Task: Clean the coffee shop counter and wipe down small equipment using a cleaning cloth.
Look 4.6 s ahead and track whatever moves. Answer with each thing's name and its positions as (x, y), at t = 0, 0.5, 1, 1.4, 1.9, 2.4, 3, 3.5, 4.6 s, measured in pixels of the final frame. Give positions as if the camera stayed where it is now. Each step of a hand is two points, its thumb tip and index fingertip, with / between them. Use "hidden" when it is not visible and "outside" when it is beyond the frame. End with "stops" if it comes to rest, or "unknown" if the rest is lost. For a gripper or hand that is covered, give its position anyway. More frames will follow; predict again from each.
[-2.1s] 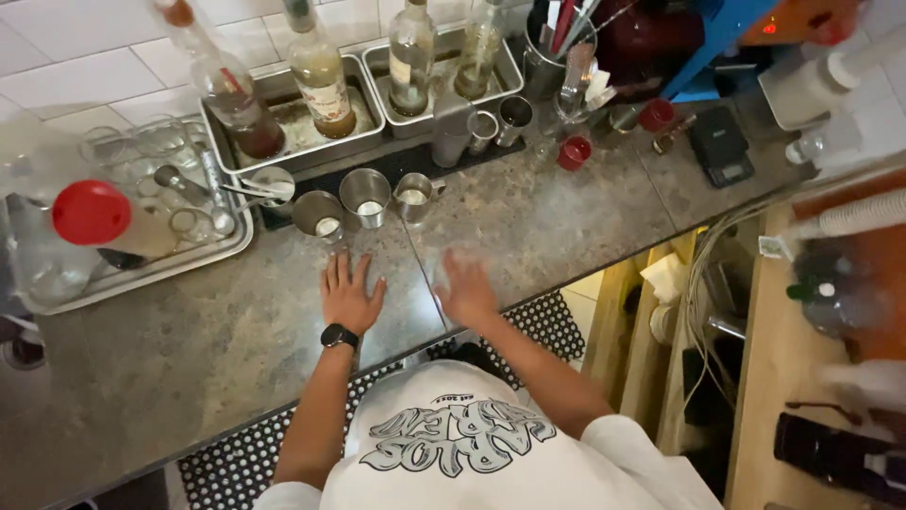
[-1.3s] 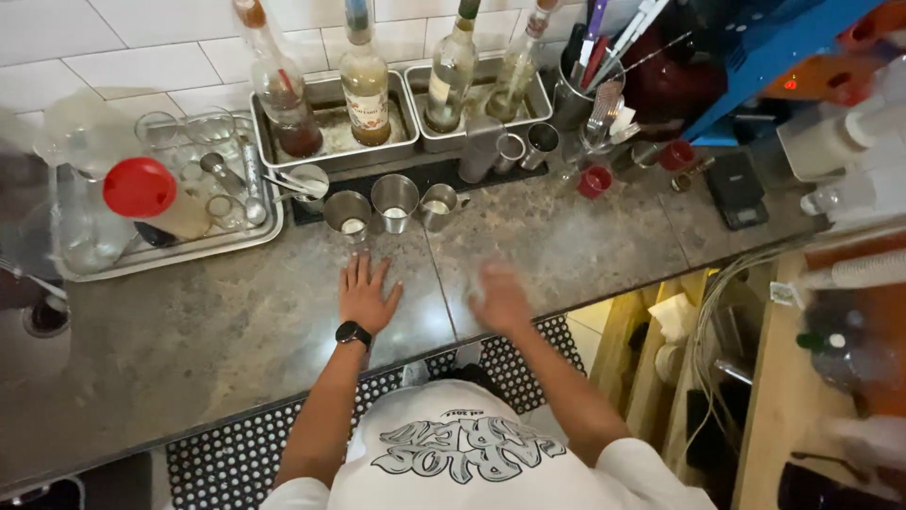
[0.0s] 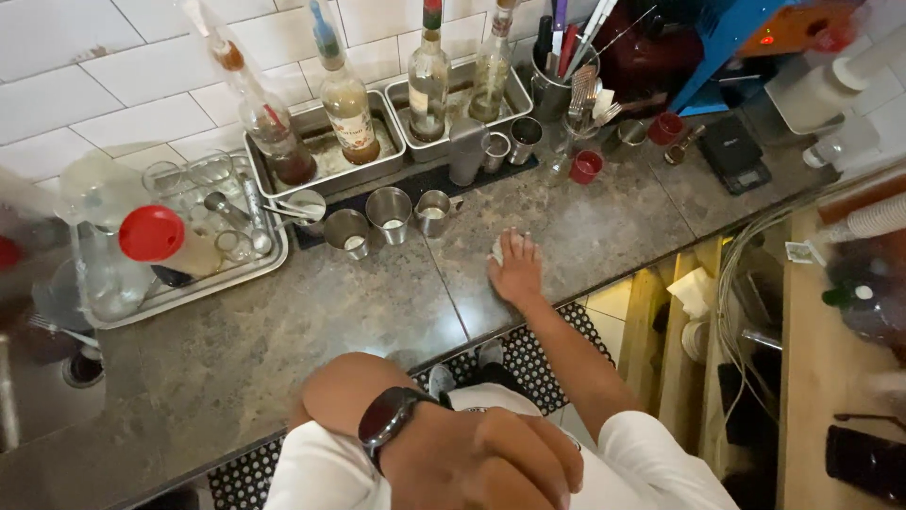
small grey-green cleaning cloth: (503, 251) (513, 254) (514, 266) (500, 277) (518, 257) (536, 244) (521, 245) (584, 231) (596, 229)
left hand: outside (490, 498)/(525, 492) (509, 441)/(501, 385) (425, 289)/(422, 290) (437, 288)/(423, 262) (436, 286)/(427, 262) (434, 282)/(425, 257) (434, 284)/(421, 258) (466, 276)/(436, 250)
right hand: (489, 257)/(508, 230) (503, 261)/(516, 235) (499, 271)/(509, 240) (484, 286)/(497, 256) (496, 259)/(524, 232) (519, 249)/(543, 224) (501, 246)/(525, 223) (569, 235)/(590, 211) (580, 235)/(599, 207)

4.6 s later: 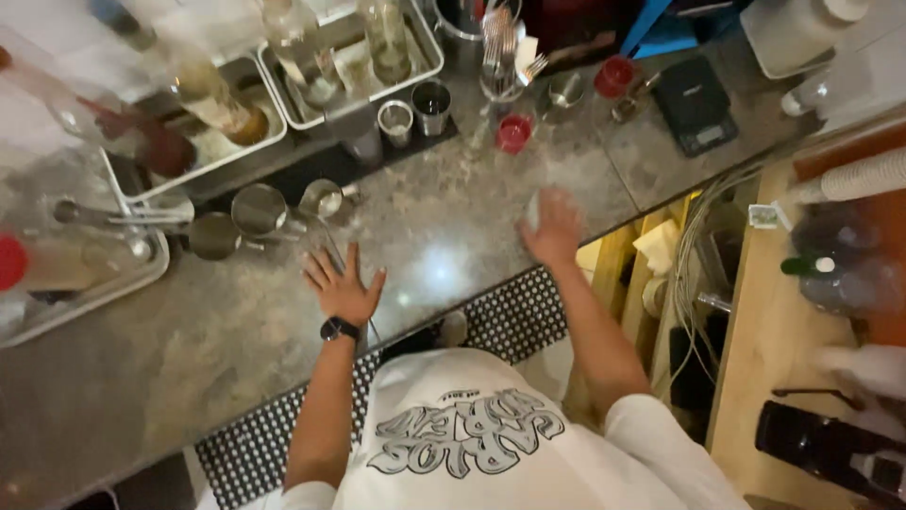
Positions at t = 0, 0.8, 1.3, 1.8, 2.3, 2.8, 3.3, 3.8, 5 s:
small grey-green cleaning cloth: (538, 213) (530, 212) (468, 253) (474, 233) (507, 214) (529, 218) (529, 213) (532, 215) (562, 212)
left hand: (387, 272)/(353, 242) (393, 276)/(375, 250) (408, 264)/(398, 235) (417, 262)/(404, 231) (418, 262)/(405, 229) (414, 255)/(404, 224) (427, 237)/(429, 217) (447, 216)/(452, 201) (447, 212)/(451, 200)
right hand: (521, 219)/(542, 186) (513, 220)/(533, 188) (446, 278)/(454, 238) (459, 239)/(474, 213) (493, 221)/(520, 194) (509, 225)/(547, 200) (513, 220)/(541, 190) (517, 226)/(539, 192) (543, 219)/(572, 187)

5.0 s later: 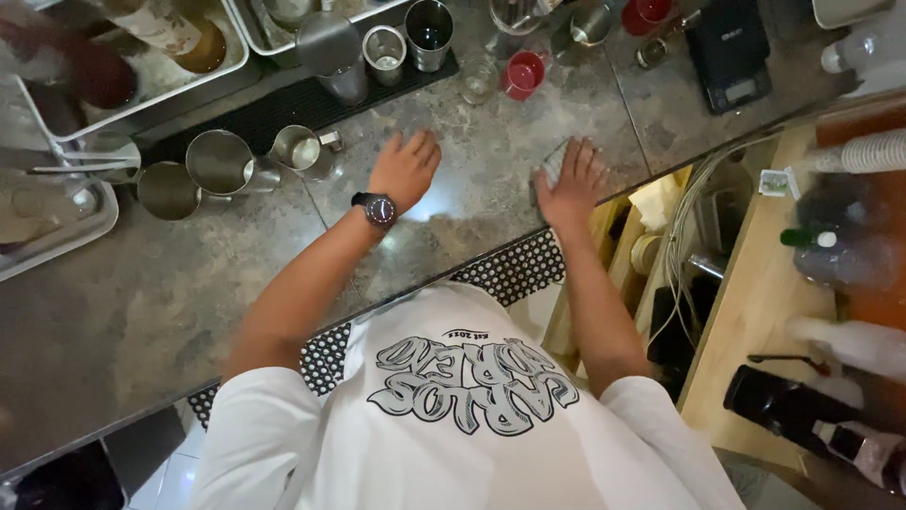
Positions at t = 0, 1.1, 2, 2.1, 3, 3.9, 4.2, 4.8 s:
small grey-green cleaning cloth: (559, 164) (573, 150) (483, 194) (505, 198) (535, 150) (520, 192) (566, 140) (580, 150)
left hand: (431, 160)/(436, 146) (450, 180)/(441, 128) (448, 173)/(439, 123) stops
right hand: (538, 171)/(574, 137) (551, 153)/(592, 122) (467, 211)/(487, 167) (485, 209)/(505, 167) (509, 156)/(551, 120) (485, 184)/(512, 169) (544, 135)/(591, 108) (550, 150)/(595, 116)

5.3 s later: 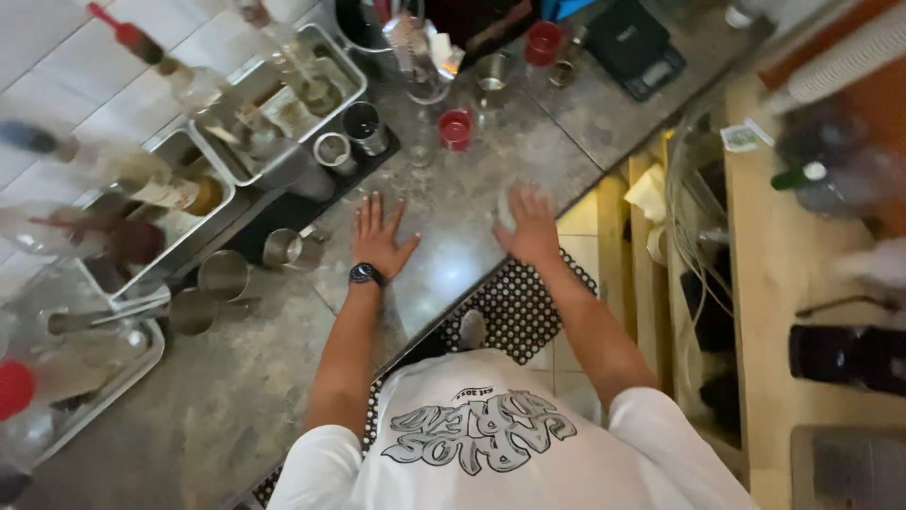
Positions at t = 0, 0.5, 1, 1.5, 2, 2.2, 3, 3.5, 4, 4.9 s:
small grey-green cleaning cloth: (512, 213) (471, 278) (437, 303) (471, 263) (521, 223) (539, 211) (584, 124) (570, 128) (536, 167) (448, 252)
left hand: (420, 238)/(402, 203) (424, 244)/(403, 208) (424, 267)/(400, 239) (416, 274)/(403, 245) (432, 270)/(417, 242) (434, 270)/(417, 240) (456, 260)/(416, 237) (457, 259)/(417, 238) (453, 259)/(416, 236) (394, 297)/(382, 272)
right hand: (494, 226)/(512, 188) (455, 287)/(455, 258) (417, 316)/(420, 285) (453, 268)/(467, 237) (504, 229)/(515, 198) (516, 217)/(536, 183) (560, 146)/(583, 104) (551, 138)/(573, 110) (517, 183)/(536, 145) (433, 272)/(439, 230)

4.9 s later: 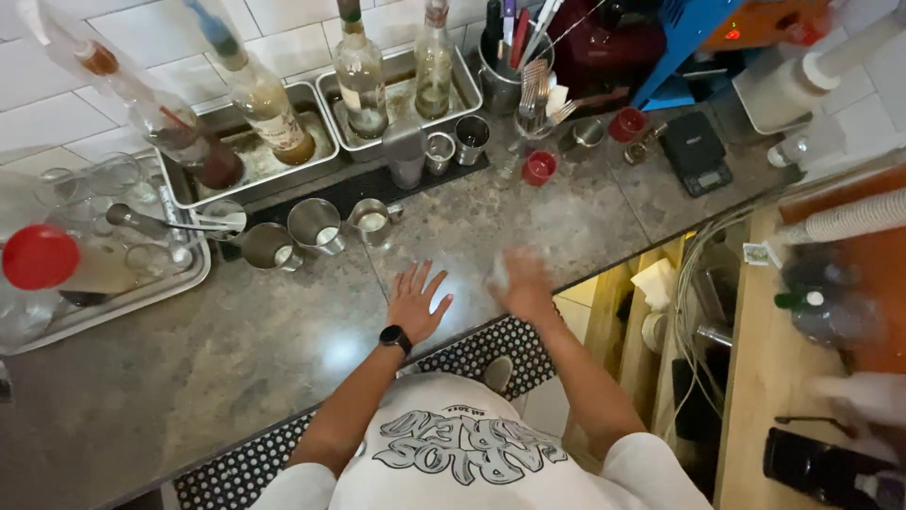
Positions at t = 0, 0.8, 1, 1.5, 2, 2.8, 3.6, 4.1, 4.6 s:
small grey-green cleaning cloth: (508, 272) (464, 263) (444, 298) (436, 279) (483, 255) (435, 306) (494, 258) (493, 261) (484, 263)
small steel milk pitcher: (372, 222) (372, 222) (372, 222) (372, 222) (372, 222) (372, 222) (372, 222) (368, 224) (455, 247)
left hand: (451, 298)/(445, 272) (450, 304)/(433, 268) (435, 293)/(422, 270) (406, 302)/(400, 273) (406, 298)/(399, 270) (405, 300)/(397, 274) (408, 300)/(400, 276) (377, 229)/(378, 208) (466, 262)/(446, 229)
right hand: (489, 286)/(505, 251) (447, 264)/(467, 237) (420, 322)/(427, 284) (414, 292)/(429, 258) (463, 254)/(495, 232) (423, 318)/(426, 280) (480, 265)/(494, 241) (485, 284)/(484, 248) (493, 241)/(481, 244)

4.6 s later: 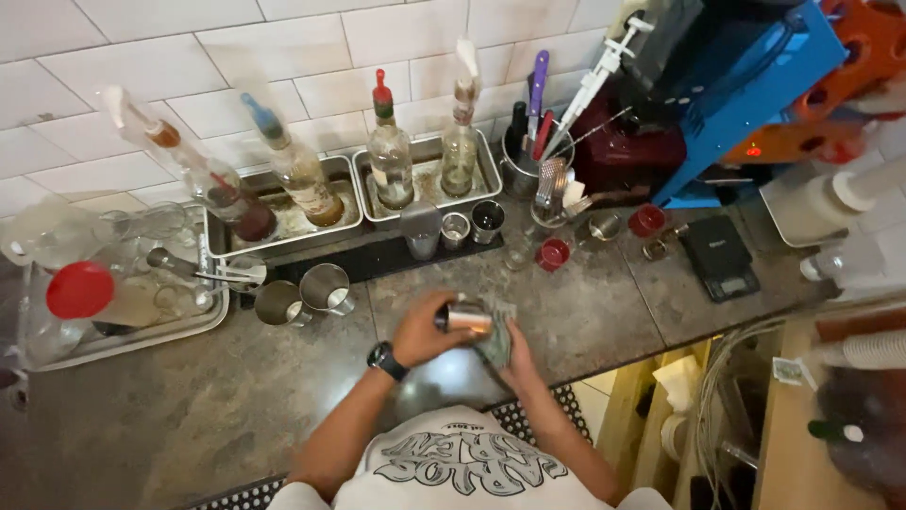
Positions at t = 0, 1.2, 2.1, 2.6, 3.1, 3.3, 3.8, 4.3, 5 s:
small grey-green cleaning cloth: (495, 333) (478, 342) (472, 340) (476, 344) (486, 324) (492, 329) (487, 334) stops
small steel milk pitcher: (464, 319) (456, 332) (447, 345) (452, 355) (454, 342) (462, 345) (457, 349) (458, 345) (450, 340)
left hand: (473, 335)/(458, 299) (457, 328)/(444, 308) (450, 341)/(436, 324) (460, 363)/(443, 334) (469, 346)/(459, 321) (475, 357)/(466, 325) (470, 359)/(462, 332) (470, 351)/(462, 330) (464, 339)/(453, 325)
right hand: (506, 312)/(496, 312) (475, 310)/(477, 317) (471, 336)/(469, 335) (473, 348)/(467, 348) (484, 334)/(490, 310) (491, 340)/(492, 309) (488, 347)/(479, 319) (487, 342)/(483, 315) (485, 344)/(476, 314)

